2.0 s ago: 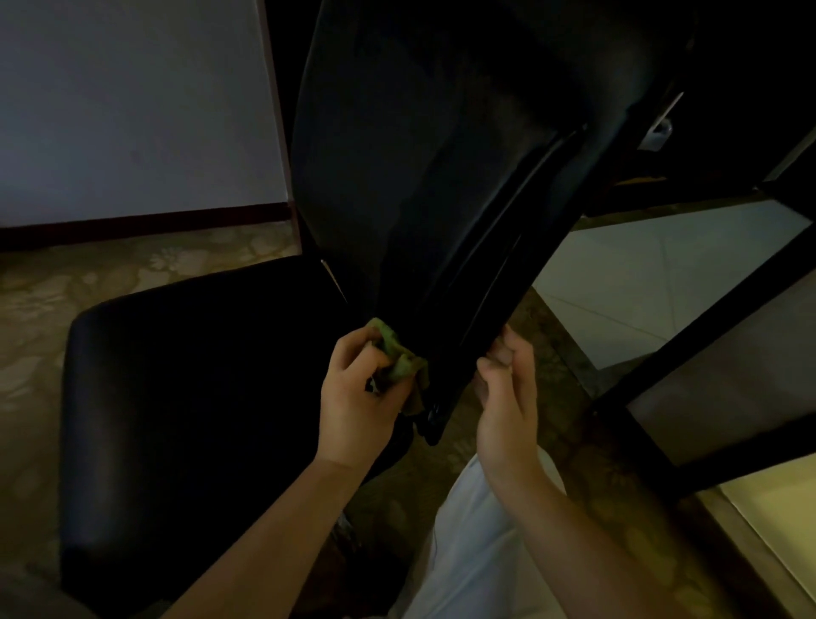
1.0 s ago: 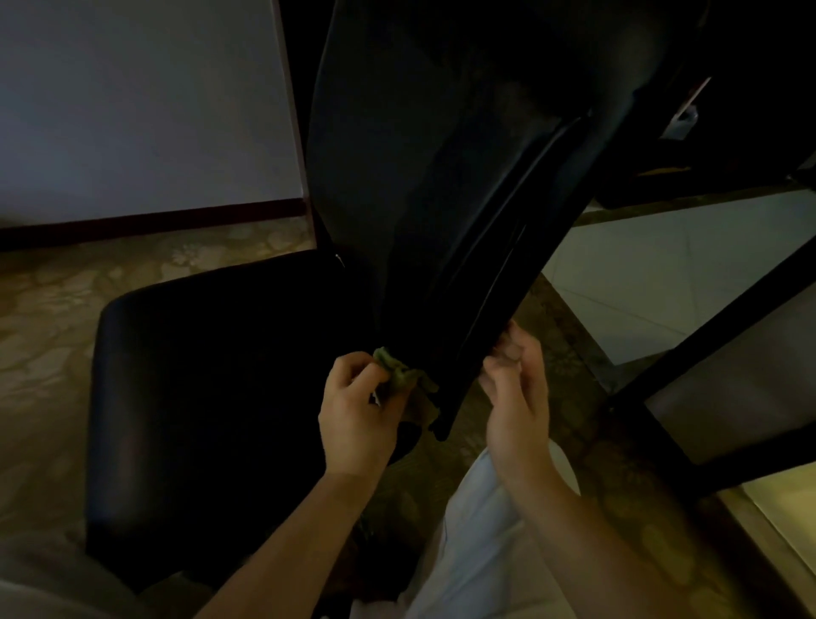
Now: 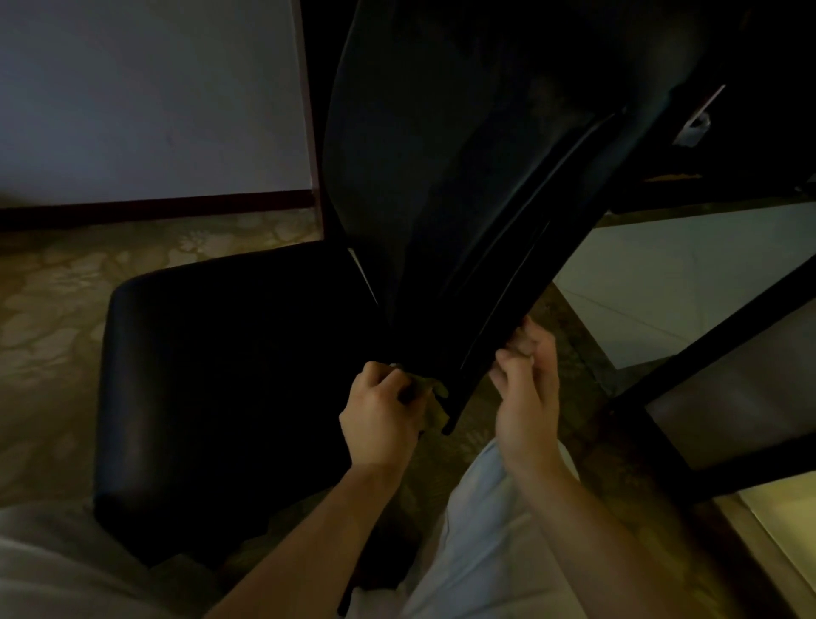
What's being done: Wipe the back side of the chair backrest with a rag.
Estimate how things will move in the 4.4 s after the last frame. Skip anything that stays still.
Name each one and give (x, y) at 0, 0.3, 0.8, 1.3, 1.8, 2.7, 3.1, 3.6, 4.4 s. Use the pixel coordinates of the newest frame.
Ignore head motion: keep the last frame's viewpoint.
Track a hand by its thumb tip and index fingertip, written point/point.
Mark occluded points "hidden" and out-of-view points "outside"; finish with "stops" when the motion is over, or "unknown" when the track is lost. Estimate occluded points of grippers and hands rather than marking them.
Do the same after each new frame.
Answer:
green rag: (427, 398) (402, 405) (384, 242) (491, 210) (503, 234) (470, 278) (479, 273) (454, 289) (469, 288)
left hand: (422, 390)/(412, 386) (397, 395)/(388, 395) (365, 228)/(362, 218) (486, 246)/(500, 188) (502, 277)/(520, 237) (471, 312)/(486, 284) (482, 309)/(491, 284) (457, 323)/(466, 297) (481, 318)/(488, 288)
right hand: (503, 353)/(506, 314) (503, 347)/(502, 319) (562, 275)/(546, 242) (569, 272)/(551, 233) (583, 273)/(552, 234) (568, 280)/(544, 242) (569, 286)/(546, 238) (552, 308)/(533, 265) (540, 326)/(519, 287)

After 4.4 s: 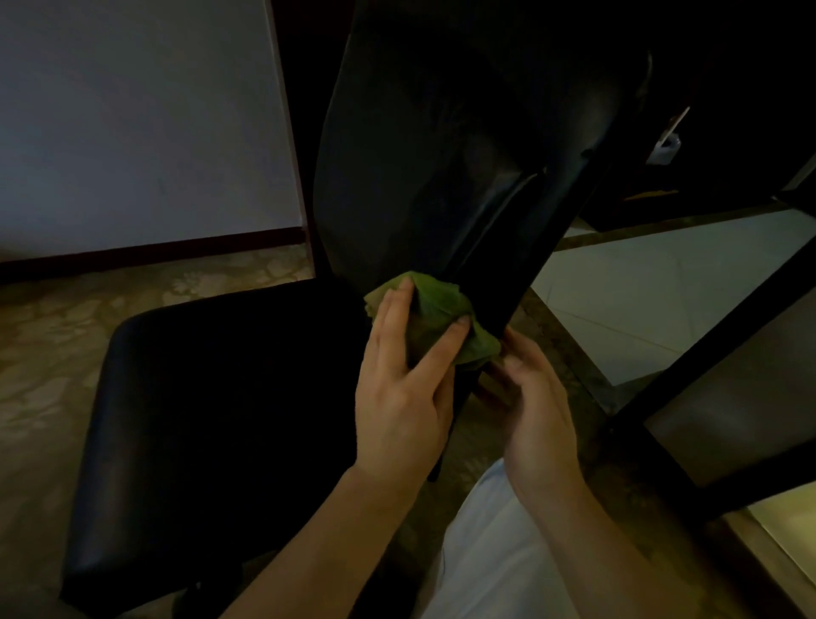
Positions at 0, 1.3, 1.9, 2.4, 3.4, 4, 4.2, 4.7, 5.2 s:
green rag: (433, 320) (444, 315) (440, 326) (400, 352) (396, 398) (427, 376) (428, 379) (432, 379) (426, 384)
left hand: (447, 349)/(452, 319) (440, 346)/(450, 320) (444, 353)/(449, 332) (400, 385)/(403, 357) (423, 427)/(424, 395) (432, 400)/(436, 359) (432, 398)/(439, 363) (427, 401)/(438, 370) (426, 390)/(429, 368)
right hand: (503, 354)/(480, 317) (523, 341)/(488, 315) (515, 338)/(482, 305) (512, 342)/(487, 306) (503, 355)/(486, 309) (501, 355)/(488, 307) (495, 358)/(487, 305) (490, 357)/(484, 303) (488, 368)/(465, 347)

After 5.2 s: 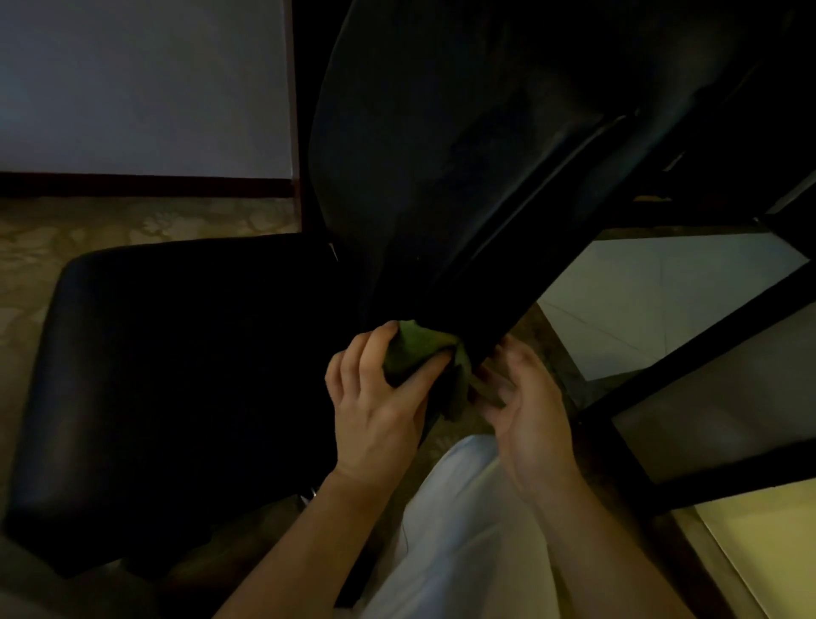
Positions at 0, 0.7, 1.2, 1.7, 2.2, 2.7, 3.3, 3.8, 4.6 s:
green rag: (427, 361) (418, 365) (413, 356) (407, 375) (399, 394) (429, 385) (401, 408) (416, 379) (411, 387)
left hand: (426, 368)/(433, 345) (412, 374)/(419, 347) (419, 373)/(430, 345) (416, 401)/(428, 370) (413, 418)/(414, 385) (424, 413)/(433, 367) (390, 428)/(408, 394) (409, 407)/(427, 377) (404, 420)/(422, 404)
right hand: (499, 352)/(478, 326) (485, 356)/(477, 341) (485, 357)/(476, 345) (500, 356)/(476, 347) (503, 362)/(480, 342) (503, 362)/(480, 340) (499, 363)/(476, 338) (499, 361)/(476, 341) (495, 364)/(474, 349)

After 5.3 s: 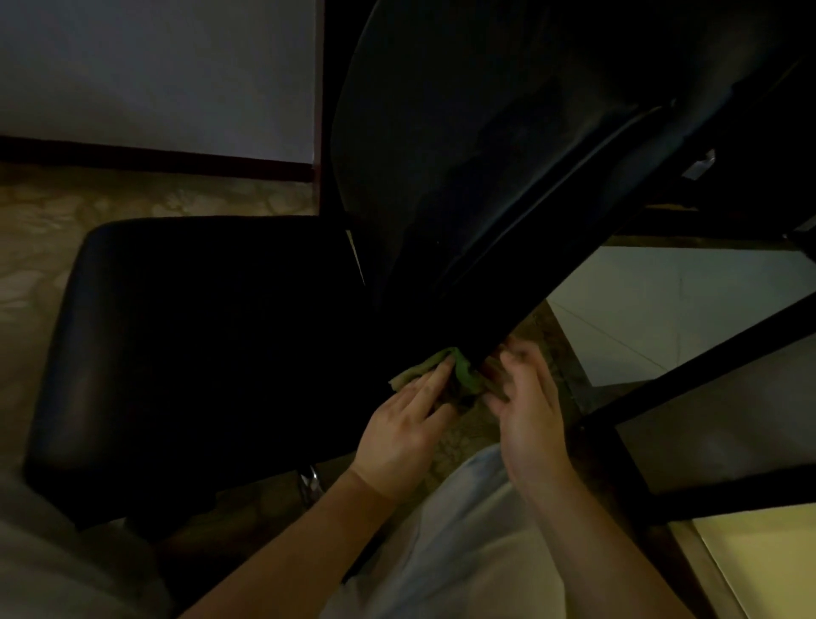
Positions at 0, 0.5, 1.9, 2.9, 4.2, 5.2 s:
green rag: (442, 375) (414, 391) (455, 389) (442, 398) (431, 411) (379, 443)
left hand: (451, 402)/(440, 409) (408, 433)/(421, 425) (450, 404)/(442, 365) (434, 414)/(432, 377) (427, 427)/(421, 393) (367, 433)/(376, 413)
right hand: (504, 355)/(485, 338) (505, 359)/(488, 333) (502, 360)/(485, 337) (482, 375)/(474, 343) (468, 391)/(458, 382) (411, 441)/(404, 441)

